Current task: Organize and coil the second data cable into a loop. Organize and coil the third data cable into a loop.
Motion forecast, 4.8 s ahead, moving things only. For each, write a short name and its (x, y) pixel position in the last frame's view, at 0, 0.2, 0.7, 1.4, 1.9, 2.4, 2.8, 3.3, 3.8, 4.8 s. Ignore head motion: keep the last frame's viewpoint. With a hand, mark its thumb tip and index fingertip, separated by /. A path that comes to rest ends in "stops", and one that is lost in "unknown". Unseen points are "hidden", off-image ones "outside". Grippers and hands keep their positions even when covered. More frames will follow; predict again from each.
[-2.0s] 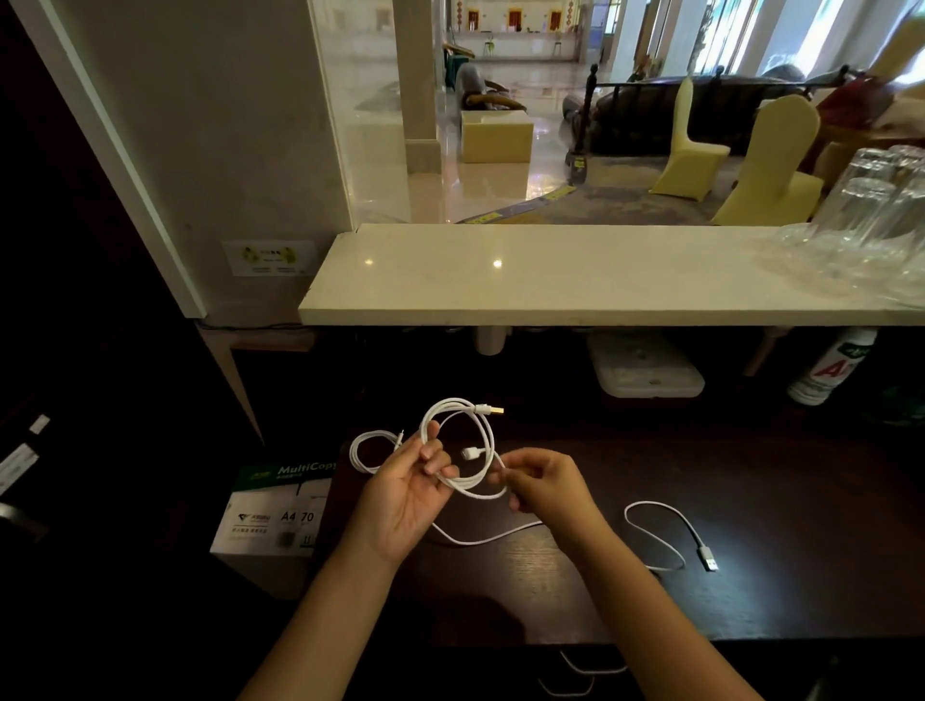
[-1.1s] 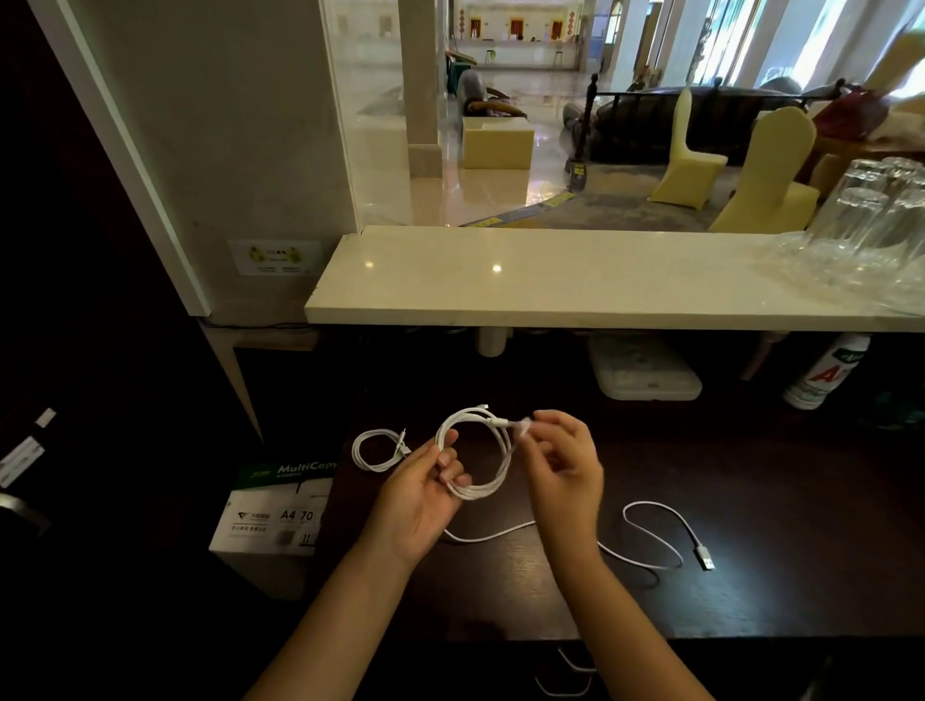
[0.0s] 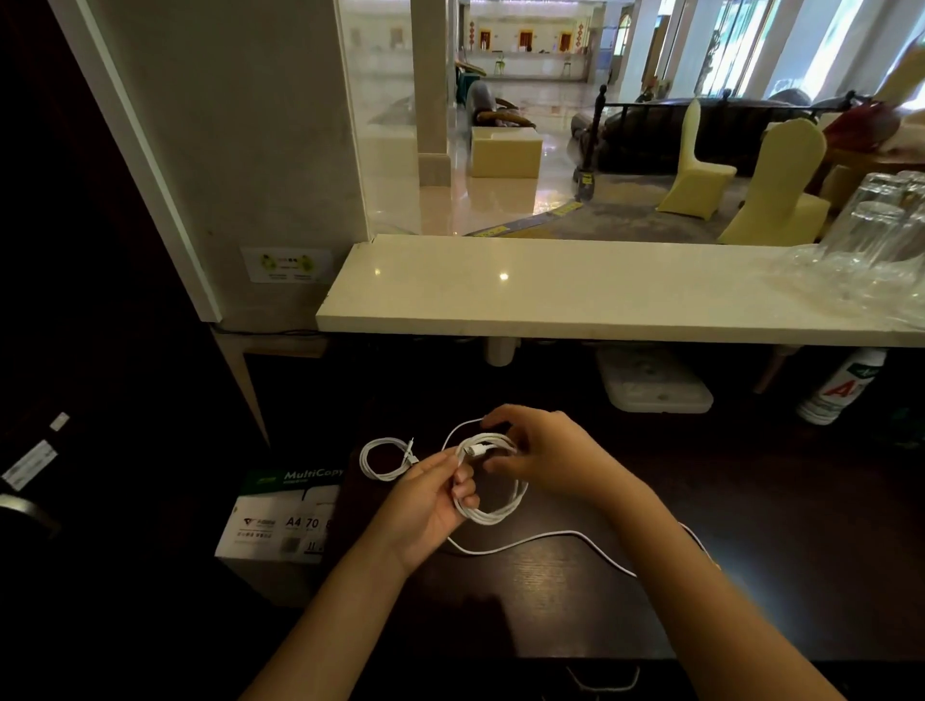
white data cable: (488, 478) (481, 479) (481, 469) (425, 485) (385, 453) stops
white data cable: (578, 535) (578, 535) (578, 535) (578, 535) (578, 535) (578, 535) (578, 535) (578, 535) (553, 542) (498, 551)
left hand: (463, 456)/(474, 455) (457, 453)/(479, 450) (444, 457)/(466, 455) (409, 485)/(406, 466) (365, 462)/(365, 442) (356, 457)/(357, 443) (364, 459)/(362, 446) (383, 463)/(385, 463) (437, 524)/(442, 519) (468, 428)/(489, 432)
right hand: (486, 461)/(480, 425) (475, 450)/(470, 429) (494, 433)/(500, 451) (448, 466)/(446, 468) (409, 438)/(406, 443) (401, 434)/(402, 443) (405, 441)/(407, 447) (438, 467)/(443, 465) (451, 551)/(441, 546) (546, 433)/(569, 378)

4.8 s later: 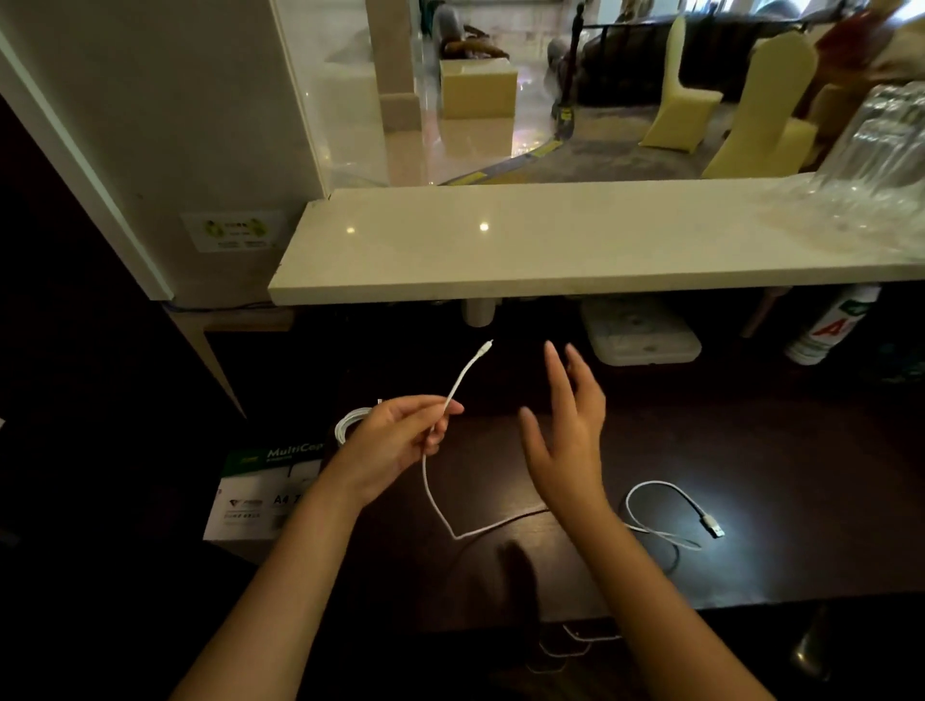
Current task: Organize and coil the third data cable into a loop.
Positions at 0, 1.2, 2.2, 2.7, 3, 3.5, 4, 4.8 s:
white data cable: (484, 529) (467, 388) (489, 494) (492, 462) (479, 465) (479, 474) (484, 513) (542, 447)
left hand: (443, 407)/(465, 410) (400, 408)/(416, 414) (352, 459)/(369, 435) (491, 475)/(505, 467) (467, 464)/(482, 473) (488, 459)/(515, 463) (524, 468)/(543, 492) (548, 429)/(582, 438)
right hand: (528, 406)/(550, 345) (599, 465)/(592, 456) (581, 454)/(582, 464) (521, 409)/(522, 418) (594, 382)/(592, 386) (589, 430)/(586, 430) (508, 505)/(500, 501) (570, 387)/(589, 392)

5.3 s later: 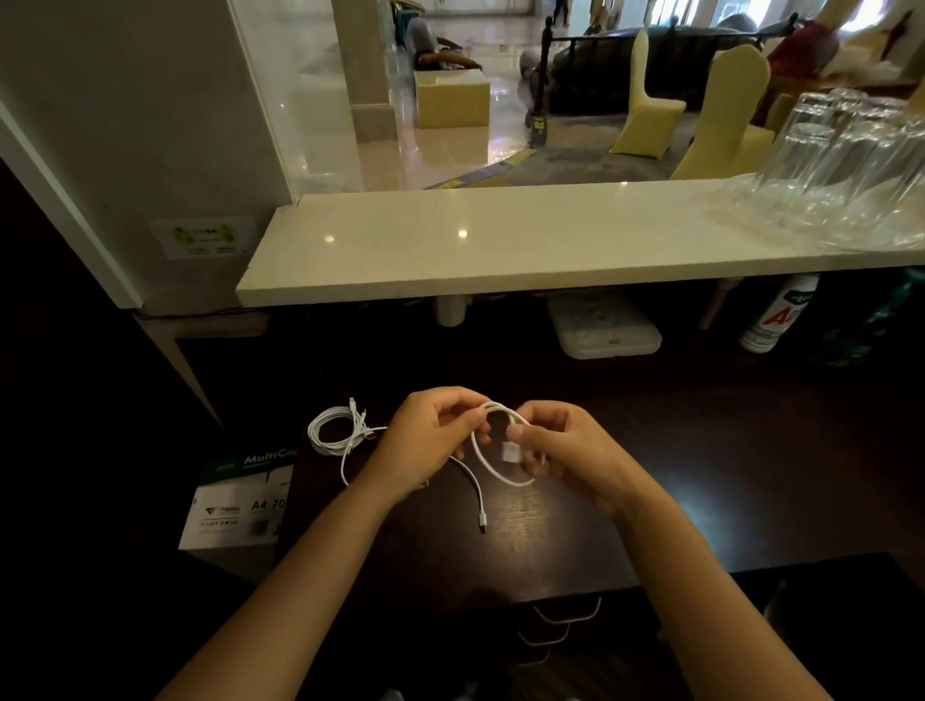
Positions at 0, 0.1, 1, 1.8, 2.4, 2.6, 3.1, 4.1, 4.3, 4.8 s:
white data cable: (494, 444) (500, 439) (507, 458) (516, 450) (465, 361) (444, 363) (424, 401) (393, 403) (407, 418) (419, 424)
left hand: (483, 410)/(500, 404) (486, 417)/(506, 406) (498, 433)/(525, 425) (505, 418)/(528, 429) (439, 330)/(467, 323) (409, 327)/(437, 317) (380, 365)/(403, 366) (367, 380)/(385, 374) (386, 387)/(400, 391) (393, 395)/(415, 399)
right hand: (503, 428)/(506, 441) (512, 413)/(515, 435) (536, 420)/(527, 407) (535, 411)/(520, 402) (482, 419)/(441, 416) (474, 442)/(463, 465) (513, 406)/(527, 421) (421, 427)/(410, 440) (466, 362)/(427, 364) (436, 372)/(430, 389)

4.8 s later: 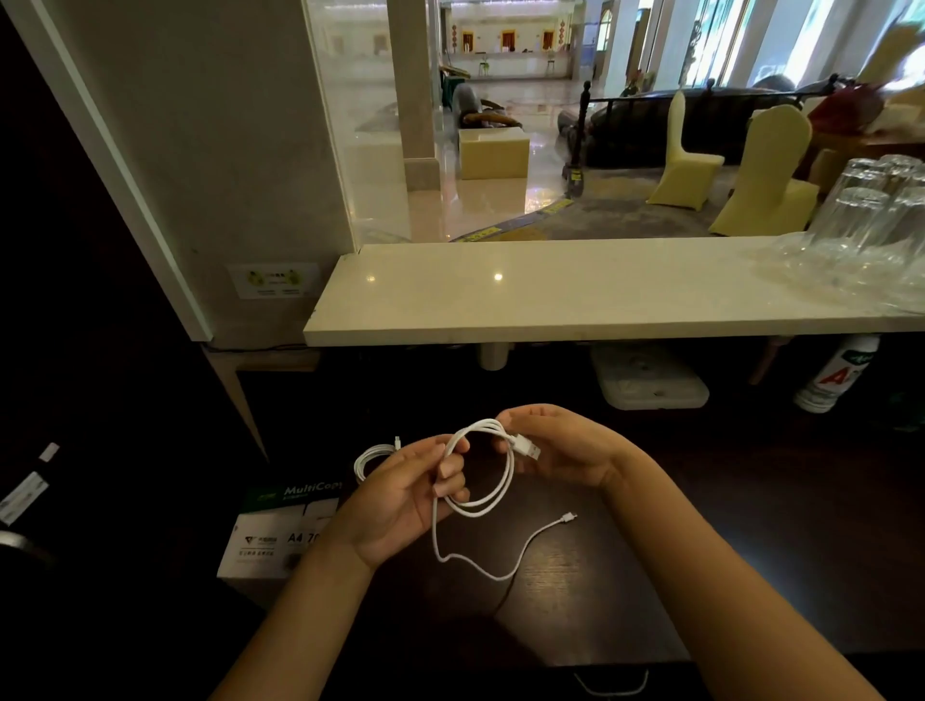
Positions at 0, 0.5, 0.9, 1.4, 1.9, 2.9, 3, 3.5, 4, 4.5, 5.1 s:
white data cable: (477, 470) (489, 448) (444, 421) (442, 468) (446, 485) (430, 439) (436, 442) (475, 463) (475, 463) (481, 461) (483, 481)
left hand: (454, 441)/(475, 446) (460, 432)/(482, 439) (415, 404)/(429, 399) (427, 442)/(439, 443) (428, 466)/(446, 471) (401, 429)/(412, 422) (408, 431)/(414, 425) (444, 452)/(454, 441) (444, 451)/(458, 444) (446, 452)/(460, 444) (451, 459)/(468, 456)
right hand: (493, 420)/(488, 436) (509, 402)/(490, 401) (467, 509)/(453, 535) (554, 453)/(577, 468) (510, 396)/(485, 408) (532, 503)/(540, 519) (536, 490)/(530, 498) (502, 478)/(498, 474) (489, 463)/(485, 456) (584, 391)/(576, 384) (524, 481)/(511, 491)

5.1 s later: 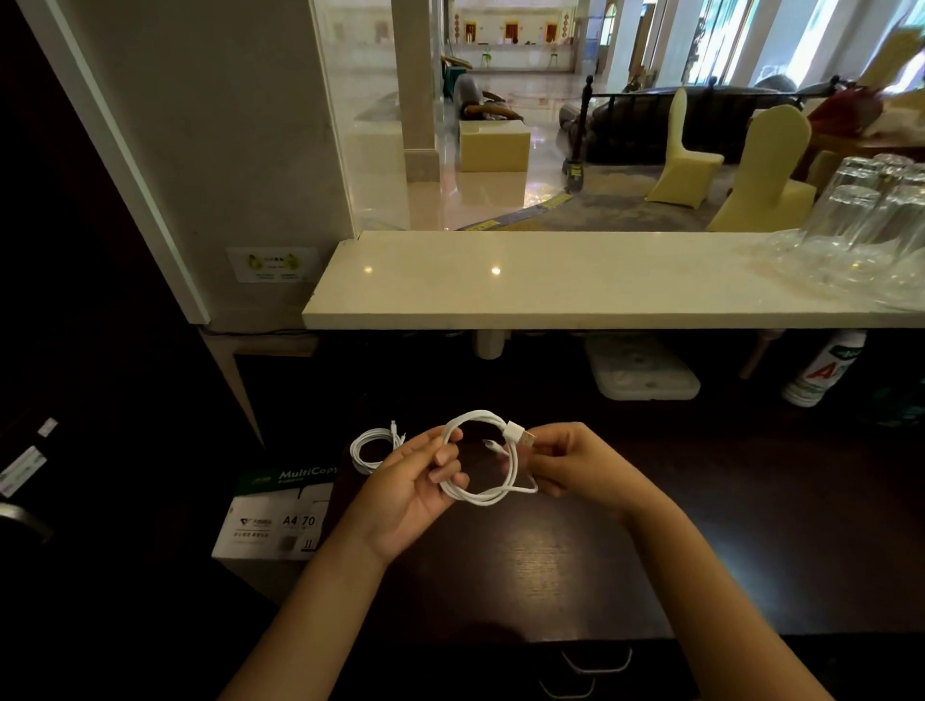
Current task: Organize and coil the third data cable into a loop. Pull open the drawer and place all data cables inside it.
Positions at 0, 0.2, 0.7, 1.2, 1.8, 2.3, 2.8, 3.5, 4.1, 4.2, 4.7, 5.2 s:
white data cable: (478, 458) (482, 468) (479, 477) (477, 489) (472, 466) (425, 479) (373, 425) (377, 446) stops
left hand: (447, 436)/(464, 433) (449, 448)/(465, 445) (455, 453)/(476, 450) (463, 462)/(487, 464) (440, 464)/(456, 447) (401, 475)/(399, 452) (349, 426)/(347, 411) (355, 449)/(358, 434) (355, 445)/(344, 430) (369, 450)/(361, 433) (449, 527)/(438, 493) (515, 622)/(495, 569)
right hand: (518, 459)/(505, 468) (518, 445)/(497, 398) (482, 439)/(481, 420) (480, 445)/(477, 435) (495, 447)/(489, 452) (446, 466)/(448, 464) (389, 413)/(391, 416) (394, 433)/(399, 440) (405, 433)/(418, 425) (412, 445)/(425, 428) (487, 526)/(500, 490) outside/(589, 680)

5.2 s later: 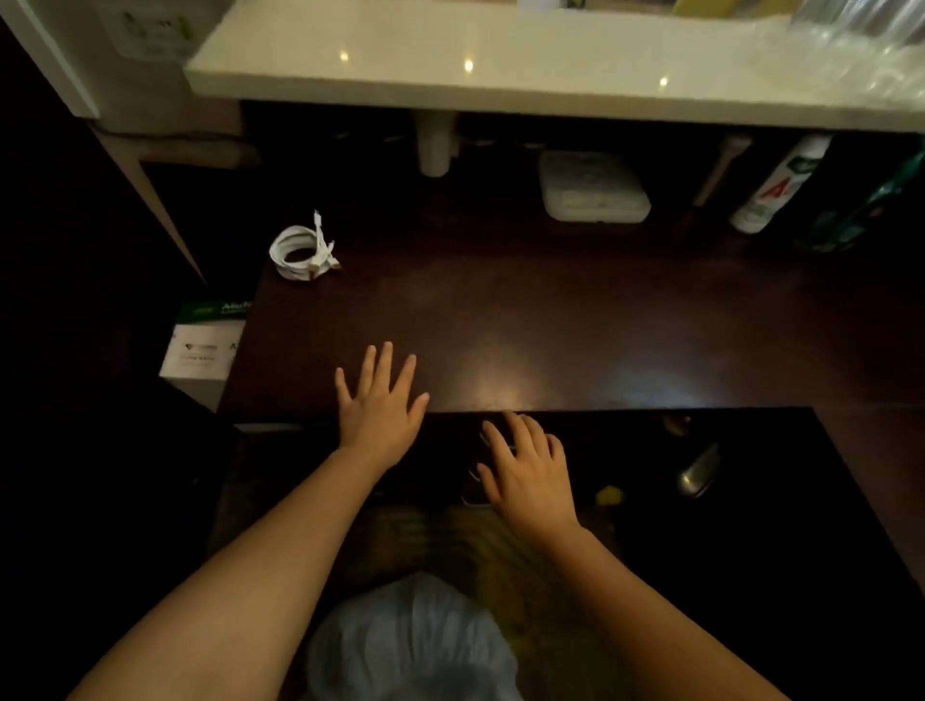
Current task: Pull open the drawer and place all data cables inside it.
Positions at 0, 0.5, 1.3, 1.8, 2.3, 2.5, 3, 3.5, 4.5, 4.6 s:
dark wooden drawer with metal handle: (499, 434) (499, 434) (525, 467) (538, 519) (543, 524) (516, 530) (516, 530) (516, 530) hidden hidden
left hand: (425, 389)/(411, 349) (425, 409)/(411, 368) (442, 449)/(422, 400) (442, 452)/(422, 402) (442, 451)/(421, 401) (442, 451)/(422, 399) (443, 456)/(410, 437) (316, 377)/(297, 366) (279, 228)/(261, 198) (284, 238)/(263, 208)
right hand: (479, 469)/(490, 435) (479, 470)/(491, 430) (481, 561)/(500, 509) (490, 680)/(511, 616) (491, 688)/(512, 629) (495, 681)/(508, 623) (499, 505)/(514, 487) (373, 361)/(384, 322) (298, 227)/(305, 190) (304, 230)/(316, 193)

